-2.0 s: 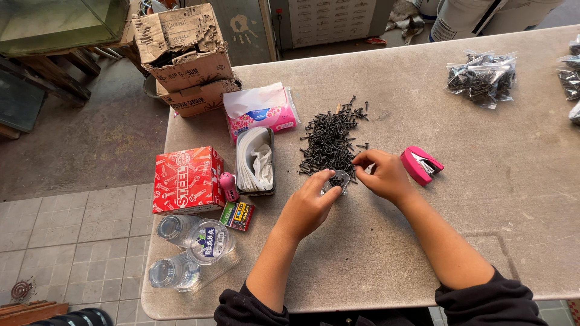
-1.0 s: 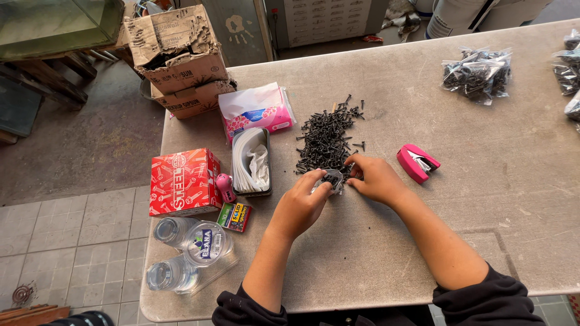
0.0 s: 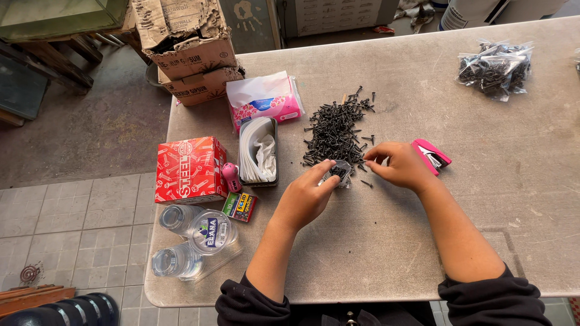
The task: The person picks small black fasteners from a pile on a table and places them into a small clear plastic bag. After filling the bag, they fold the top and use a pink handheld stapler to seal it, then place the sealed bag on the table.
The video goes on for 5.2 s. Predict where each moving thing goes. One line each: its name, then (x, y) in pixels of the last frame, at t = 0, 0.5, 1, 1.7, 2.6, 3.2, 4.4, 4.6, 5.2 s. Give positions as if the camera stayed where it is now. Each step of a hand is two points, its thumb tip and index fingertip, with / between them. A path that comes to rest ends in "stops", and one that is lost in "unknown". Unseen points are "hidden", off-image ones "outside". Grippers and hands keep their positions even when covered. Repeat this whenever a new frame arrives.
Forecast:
right hand: (369, 164)/(365, 160) (374, 168)/(380, 166) (352, 168)/(347, 161) (373, 171)/(371, 165) (375, 165)/(368, 160) (353, 174)/(355, 170) (354, 177)/(353, 168) (358, 175)/(359, 171) (363, 166)/(360, 162)

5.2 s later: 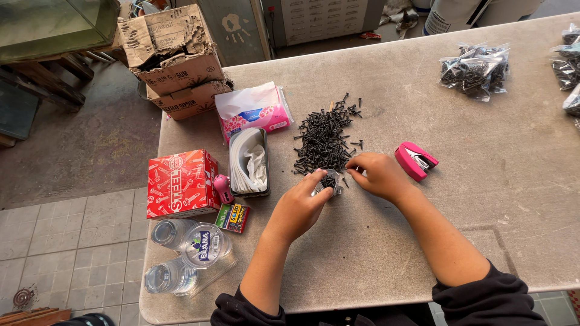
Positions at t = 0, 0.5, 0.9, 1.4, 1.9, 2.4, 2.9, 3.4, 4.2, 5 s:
right hand: (351, 171)/(348, 167) (335, 179)/(330, 183) (337, 179)/(330, 182) (344, 176)/(343, 172) (354, 165)/(350, 164) (337, 181)/(337, 182) (338, 174)/(335, 172) (347, 169)/(345, 163) (350, 166)/(350, 162) (354, 173)/(353, 169)

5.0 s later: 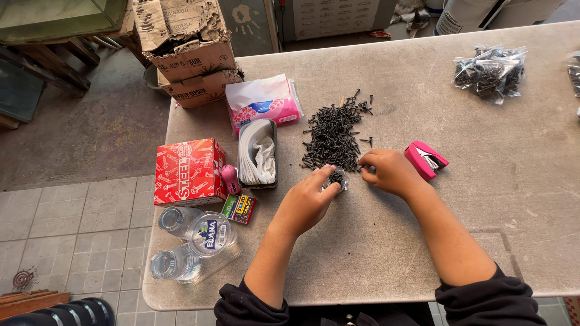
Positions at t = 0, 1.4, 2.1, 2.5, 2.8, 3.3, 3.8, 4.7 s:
small black screw: (366, 140) (366, 140) (367, 140) (362, 158) hidden hidden hidden hidden
right hand: (363, 170)/(362, 166) (345, 178)/(344, 172) (370, 146)/(368, 134) (364, 164)/(363, 154) (345, 174)/(345, 170) (358, 168)/(354, 162) (356, 171)/(356, 161) (363, 176)/(362, 171)

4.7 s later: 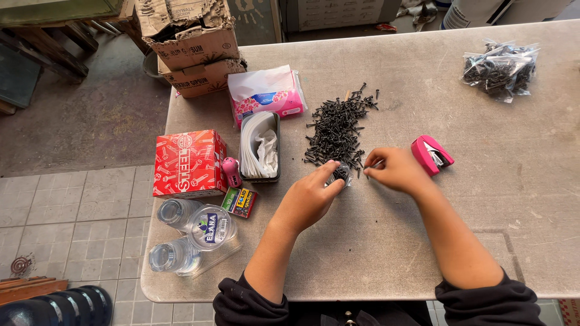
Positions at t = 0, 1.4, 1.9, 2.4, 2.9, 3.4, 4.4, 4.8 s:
small clear plastic bag: (341, 174) (341, 173) (341, 174) (342, 173) (342, 173) (341, 174) (347, 187) (345, 182)
right hand: (368, 172)/(367, 167) (369, 165)/(366, 156) (365, 157)/(366, 148) (360, 172)/(358, 164) (361, 173)/(359, 170) (363, 175)/(364, 171) (360, 179)/(364, 180) (361, 179)/(364, 177)

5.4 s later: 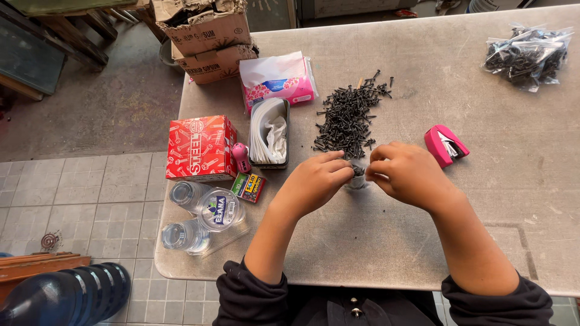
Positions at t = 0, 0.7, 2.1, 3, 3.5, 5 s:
small clear plastic bag: (357, 175) (355, 168) (356, 171) (357, 177) (359, 173) (369, 175)
left hand: (349, 179)/(346, 178) (348, 168)/(347, 167) (358, 193)/(343, 141) (366, 194)/(363, 165) (363, 191)/(356, 146) (368, 153)/(363, 133)
right hand: (373, 176)/(375, 175) (365, 167)/(365, 162) (358, 180)/(352, 149) (373, 161)/(368, 164) (380, 170)/(385, 170) (381, 166)/(393, 125)

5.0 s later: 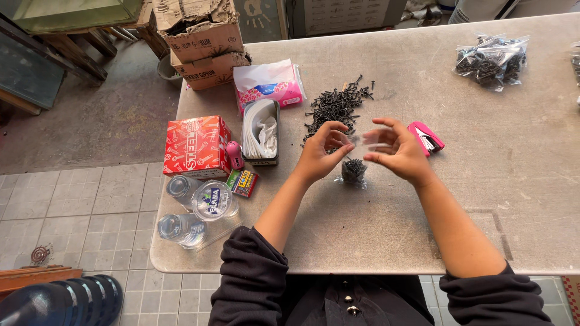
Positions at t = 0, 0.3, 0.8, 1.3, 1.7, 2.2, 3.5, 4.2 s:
pink handheld stapler: (425, 139) (425, 139) (425, 139) (425, 139) (425, 139) (425, 139) (414, 139) (369, 143)
left hand: (351, 147)/(346, 129) (353, 146)/(349, 136) (344, 152)/(347, 152) (349, 152)/(348, 139) (340, 150)/(345, 148) (346, 152)/(348, 148) (341, 159)/(341, 158) (348, 158)/(347, 157)
right hand: (363, 160)/(373, 121) (362, 150)/(365, 138) (373, 156)/(372, 157) (365, 156)/(371, 139) (368, 155)/(371, 156) (365, 153)/(367, 148) (396, 142)/(407, 134) (372, 159)/(376, 147)

